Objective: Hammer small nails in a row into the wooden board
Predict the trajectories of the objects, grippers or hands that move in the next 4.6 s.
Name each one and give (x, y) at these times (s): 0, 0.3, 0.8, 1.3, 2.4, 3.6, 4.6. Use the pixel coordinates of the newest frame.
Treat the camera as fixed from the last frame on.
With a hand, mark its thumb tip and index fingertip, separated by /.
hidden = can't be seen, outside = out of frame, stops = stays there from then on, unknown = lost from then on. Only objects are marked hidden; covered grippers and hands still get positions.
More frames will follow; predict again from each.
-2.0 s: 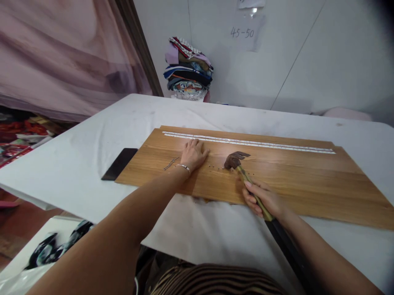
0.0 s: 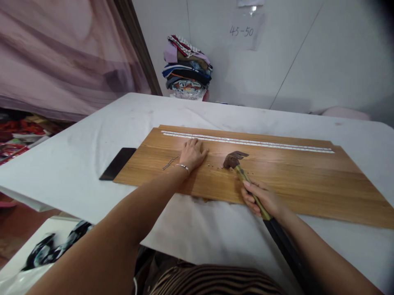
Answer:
right hand: (241, 181)/(242, 187) (241, 181)/(238, 184) (241, 182)/(241, 187) (242, 181)/(242, 186) (240, 182)/(238, 184) (240, 182)/(241, 186) (241, 182)/(235, 182)

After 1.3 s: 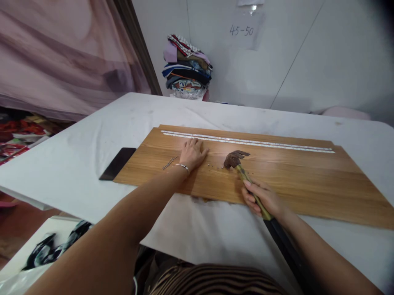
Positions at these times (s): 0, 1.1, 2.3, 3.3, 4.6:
right hand: (242, 181)/(242, 186) (240, 182)/(238, 184) (240, 182)/(242, 186) (241, 182)/(235, 182) (242, 182)/(241, 186)

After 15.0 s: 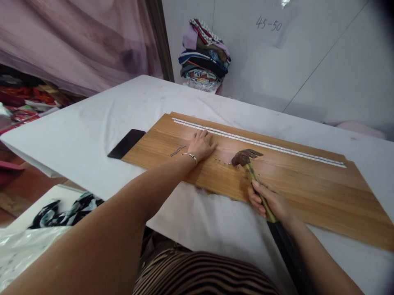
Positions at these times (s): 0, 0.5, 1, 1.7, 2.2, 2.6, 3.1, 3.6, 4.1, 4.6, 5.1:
right hand: (250, 181)/(245, 184) (250, 181)/(247, 188) (249, 182)/(242, 182) (251, 181)/(243, 180) (250, 182)/(246, 186) (250, 181)/(246, 185) (249, 181)/(244, 183) (251, 182)/(253, 193) (250, 181)/(249, 190) (250, 181)/(245, 183) (251, 181)/(249, 186)

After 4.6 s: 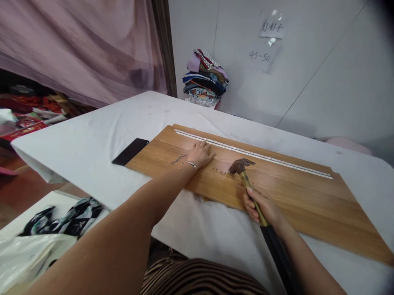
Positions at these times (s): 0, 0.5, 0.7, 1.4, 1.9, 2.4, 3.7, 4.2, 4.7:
right hand: (245, 188)/(240, 190) (245, 188)/(244, 193) (245, 188)/(243, 192) (244, 190)/(246, 203) (244, 190)/(243, 200) (244, 190)/(243, 200) (243, 189)/(242, 194) (243, 189)/(245, 198) (243, 189)/(245, 197)

